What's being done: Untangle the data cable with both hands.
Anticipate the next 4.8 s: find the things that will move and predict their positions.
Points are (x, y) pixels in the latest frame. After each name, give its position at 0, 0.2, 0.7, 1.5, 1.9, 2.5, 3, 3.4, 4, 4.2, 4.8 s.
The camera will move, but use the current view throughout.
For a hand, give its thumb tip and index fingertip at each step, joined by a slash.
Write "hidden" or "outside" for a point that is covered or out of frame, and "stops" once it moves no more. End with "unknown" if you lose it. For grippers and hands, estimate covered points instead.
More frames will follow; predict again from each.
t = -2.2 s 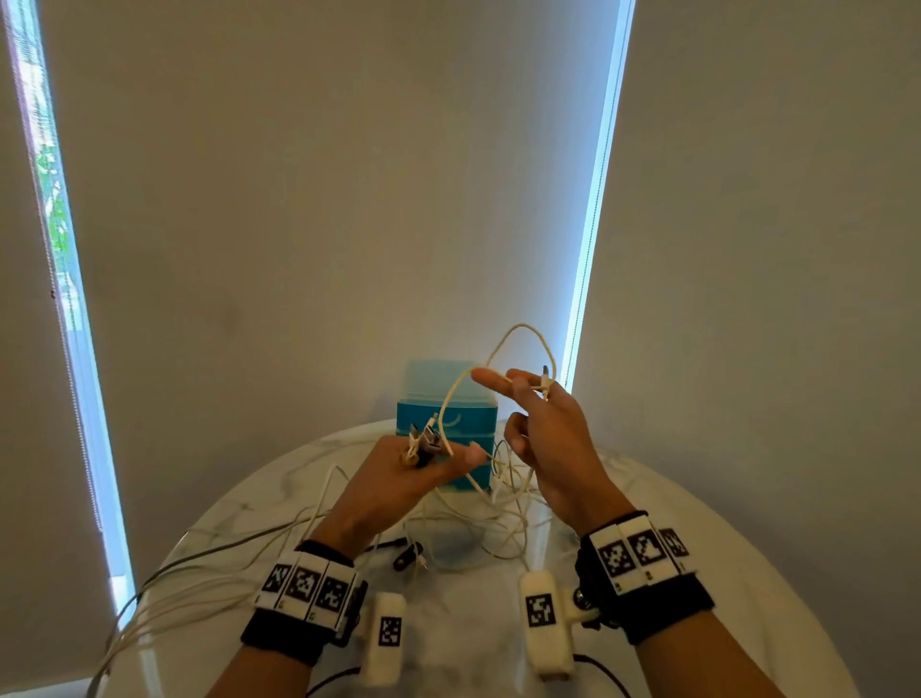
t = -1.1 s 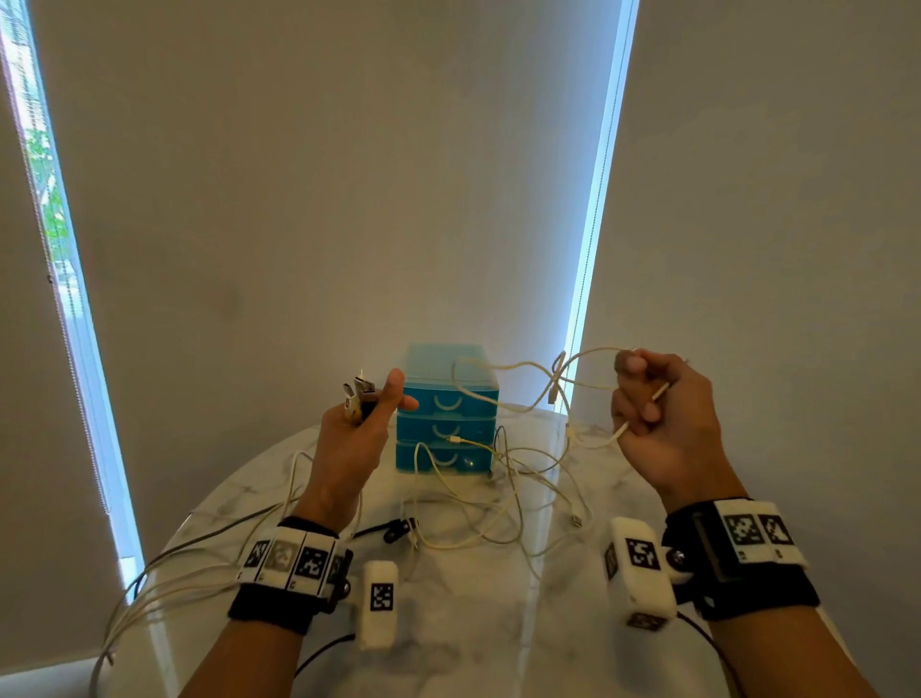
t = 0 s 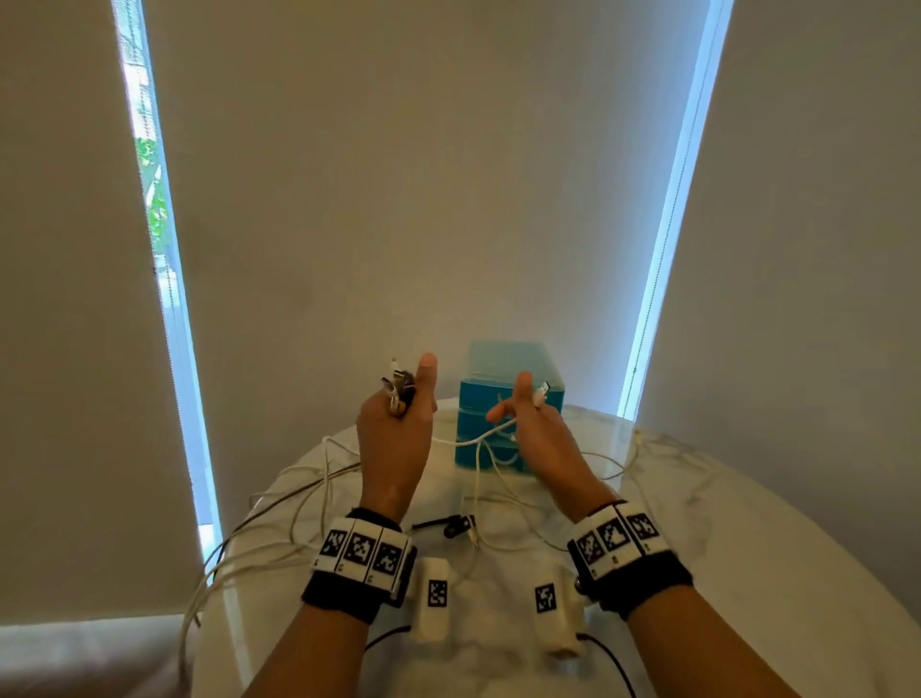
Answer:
bundle of white and black data cables: (407, 414) (461, 424) (492, 448) (487, 452) (488, 451) (524, 469) (516, 460) (508, 448) (522, 459) (512, 447) (472, 431)
left hand: (432, 360)/(436, 416) (498, 382)/(490, 413) (470, 398)/(495, 427) (493, 400)/(505, 394) (496, 411)/(506, 436) (559, 489)/(554, 491) (550, 471)/(549, 471) (530, 437)/(533, 435) (546, 461)/(552, 458) (531, 441)/(535, 443) (475, 391)/(500, 417)
right hand: (522, 374)/(488, 420) (528, 415)/(519, 437) (569, 450)/(548, 462) (593, 459)/(588, 469) (589, 466)/(582, 456) (611, 445)/(596, 422) (587, 448)/(577, 432) (514, 474)/(506, 469) (659, 437)/(646, 435) (606, 436)/(587, 431) (613, 451)/(598, 452)

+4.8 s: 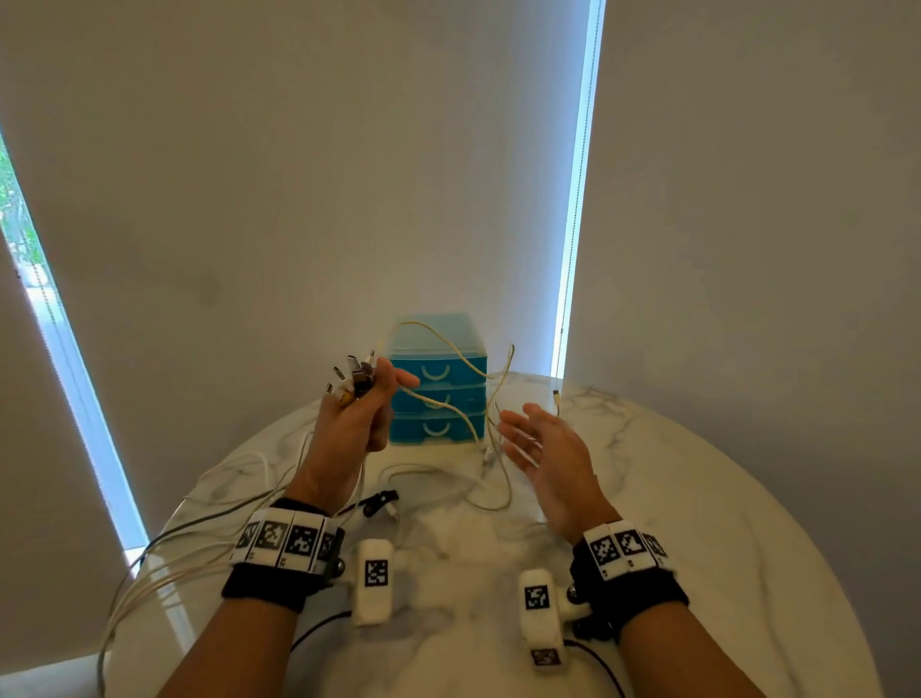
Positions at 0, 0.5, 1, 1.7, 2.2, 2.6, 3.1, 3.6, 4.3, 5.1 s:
bundle of white and black data cables: (386, 403) (408, 416) (430, 424) (443, 459) (410, 415) (429, 436) (422, 439) (402, 433) (406, 449) (302, 391)
left hand: (383, 363)/(412, 386) (425, 381)/(412, 430) (459, 422)/(446, 451) (475, 469)/(438, 492) (408, 371)/(435, 394) (462, 432)/(458, 461) (450, 416)/(460, 444) (439, 399)/(427, 440) (450, 421)/(427, 455) (337, 356)/(341, 400)
right hand: (530, 406)/(519, 409) (511, 410)/(490, 393) (495, 407)/(466, 430) (545, 386)/(529, 382) (486, 431)/(473, 408) (498, 406)/(490, 406) (519, 409)/(512, 385) (446, 436)/(436, 472) (402, 502)/(414, 527) (695, 320)/(693, 321)

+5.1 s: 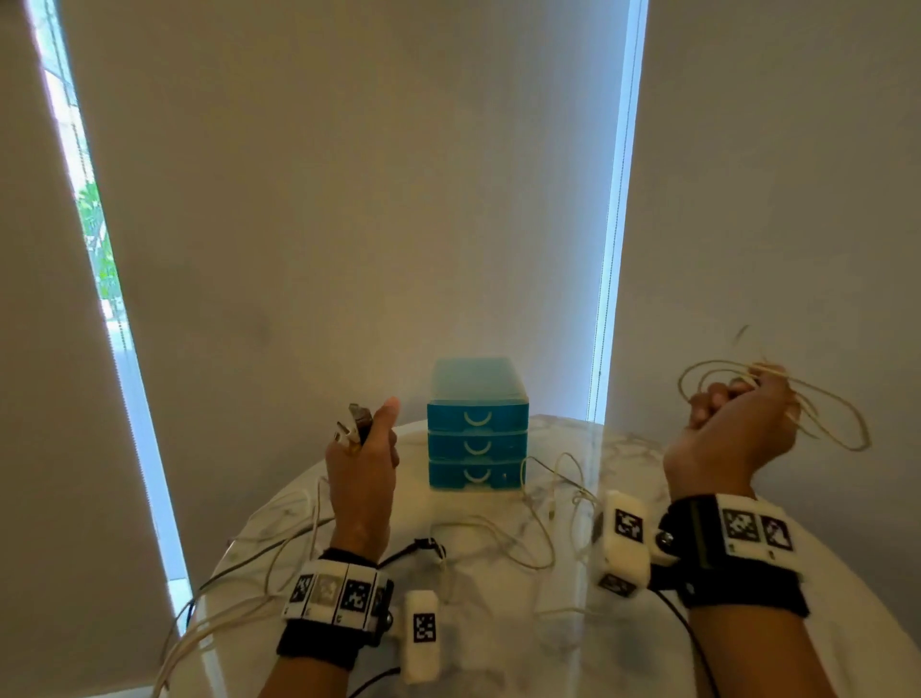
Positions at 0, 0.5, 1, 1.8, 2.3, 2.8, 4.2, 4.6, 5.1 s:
bundle of white and black data cables: (357, 439) (343, 442) (422, 463) (438, 476) (400, 472) (410, 460) (429, 456) (466, 480) (455, 464)
left hand: (388, 404)/(393, 449) (362, 394)/(372, 448) (391, 408)/(440, 454) (408, 419)/(449, 483) (366, 422)/(410, 464) (377, 401)/(432, 453) (439, 428)/(439, 463) (493, 479)/(492, 488) (459, 439)/(473, 438)
right hand: (750, 377)/(748, 378) (466, 452)/(452, 435) (470, 478)/(472, 463) (483, 467)/(479, 454) (439, 566)/(459, 561) (580, 462)/(577, 456) (541, 465)/(543, 457) (509, 475)/(509, 466) (572, 489)/(566, 464)

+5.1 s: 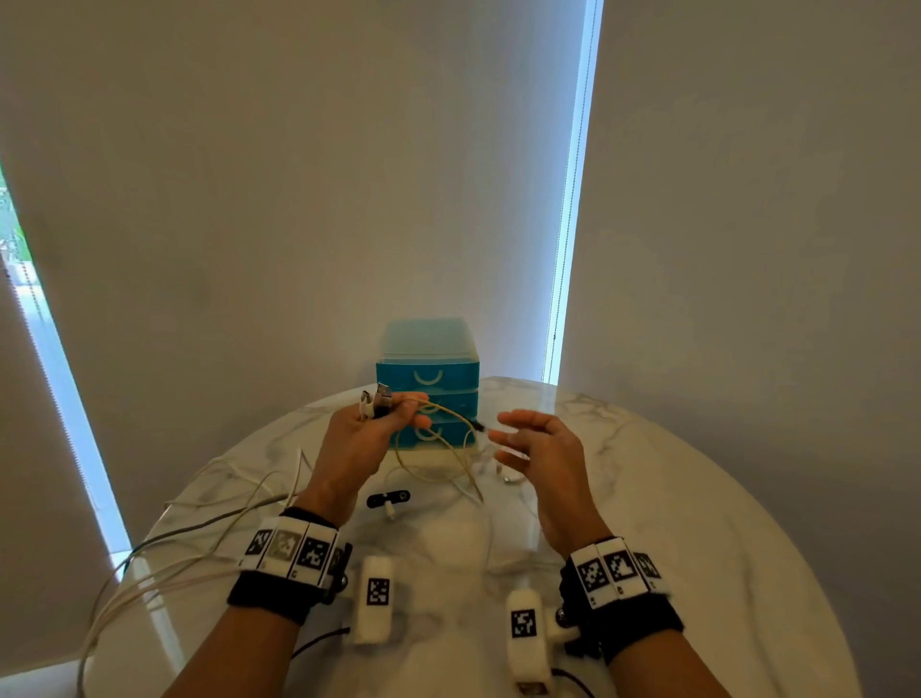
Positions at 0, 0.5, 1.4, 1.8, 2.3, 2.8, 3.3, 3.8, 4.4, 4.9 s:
bundle of white and black data cables: (400, 420) (374, 414) (401, 432) (380, 416) (397, 468) (400, 444) (392, 437) (393, 436) (294, 388) (285, 386)
left hand: (404, 395)/(419, 395) (372, 374)/(390, 367) (427, 414)/(430, 420) (384, 376)/(398, 374) (440, 476)/(437, 488) (413, 412)/(425, 434) (398, 395)/(418, 415) (415, 410)/(431, 414) (319, 344)/(333, 391) (308, 332)/(319, 395)
right hand: (516, 442)/(511, 419) (433, 494)/(435, 480) (468, 466)/(457, 459) (524, 446)/(525, 443) (541, 406)/(512, 415) (560, 428)/(567, 417) (476, 425)/(468, 442) (424, 462)/(413, 490) (657, 372)/(647, 353) (384, 422)/(371, 415)

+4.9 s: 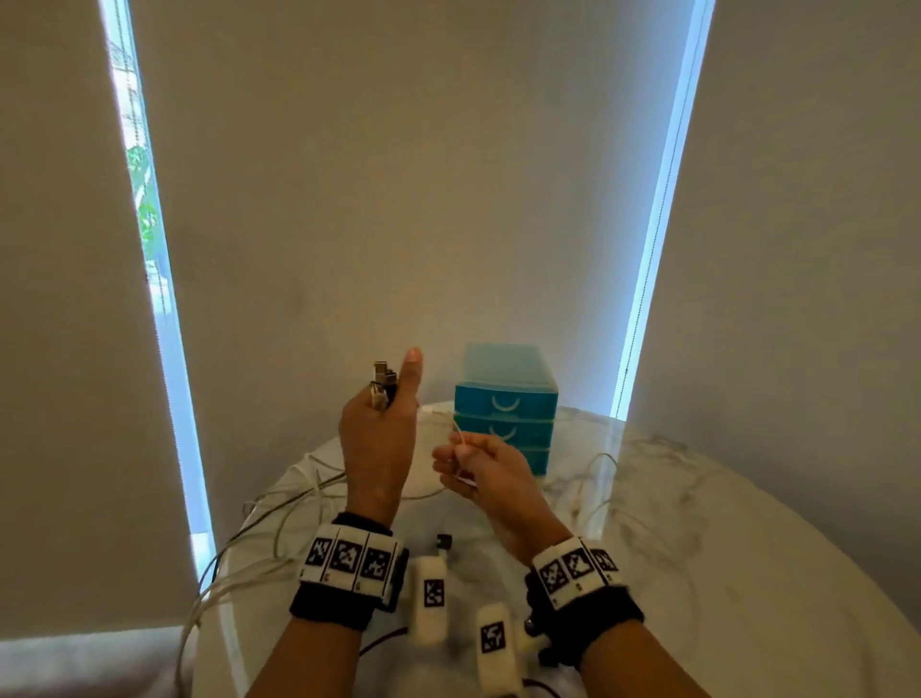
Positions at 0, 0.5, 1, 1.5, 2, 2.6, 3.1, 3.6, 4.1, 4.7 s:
bundle of white and black data cables: (383, 403) (459, 450) (432, 431) (437, 438) (451, 441) (473, 451) (474, 449) (409, 432) (417, 445) (450, 441)
small black cable tie: (443, 543) (443, 543) (443, 543) (443, 543) (443, 543) (499, 527) (545, 514) (646, 565) (754, 620) (754, 620)
left hand: (414, 355)/(416, 416) (454, 384)/(482, 441) (453, 389)/(455, 423) (463, 398)/(474, 436) (491, 413)/(466, 444) (506, 420)/(517, 445) (506, 432)/(502, 456) (409, 386)/(430, 394) (418, 385)/(441, 402) (485, 410)/(489, 434)
right hand: (468, 446)/(456, 439) (501, 492)/(490, 474) (590, 469)/(582, 465) (596, 490)/(581, 457) (617, 450)/(614, 443) (523, 466)/(514, 514) (490, 512)/(498, 522) (625, 460)/(597, 464) (530, 482)/(505, 511) (574, 515)/(561, 488)

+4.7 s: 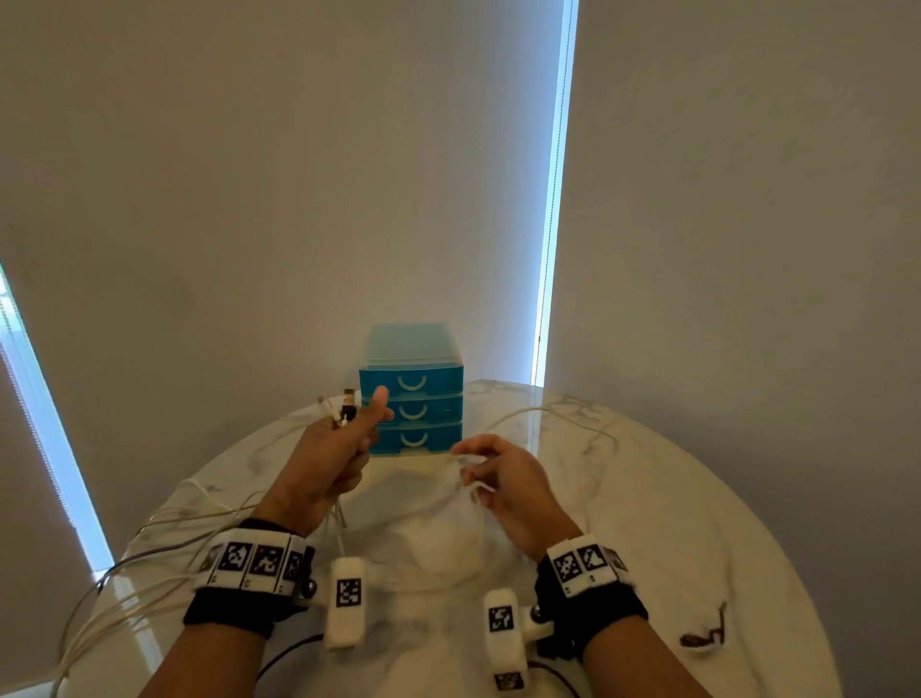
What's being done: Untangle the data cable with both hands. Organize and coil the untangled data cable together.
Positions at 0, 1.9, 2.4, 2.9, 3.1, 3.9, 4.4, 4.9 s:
bundle of white and black data cables: (345, 426) (319, 407) (452, 434) (482, 455) (484, 449) (482, 487) (457, 497) (436, 501)
left hand: (375, 390)/(387, 414) (264, 358)/(357, 410) (522, 413)/(484, 449) (546, 425)/(510, 465) (555, 428)/(516, 463) (574, 428)/(536, 468) (558, 403)/(550, 434) (372, 496)/(377, 473)
right hand: (477, 481)/(462, 457) (454, 409)/(438, 399) (382, 507)/(385, 472) (441, 460)/(425, 462) (448, 451)/(438, 442) (453, 465)/(459, 482) (462, 456)/(473, 475) (523, 428)/(532, 467)

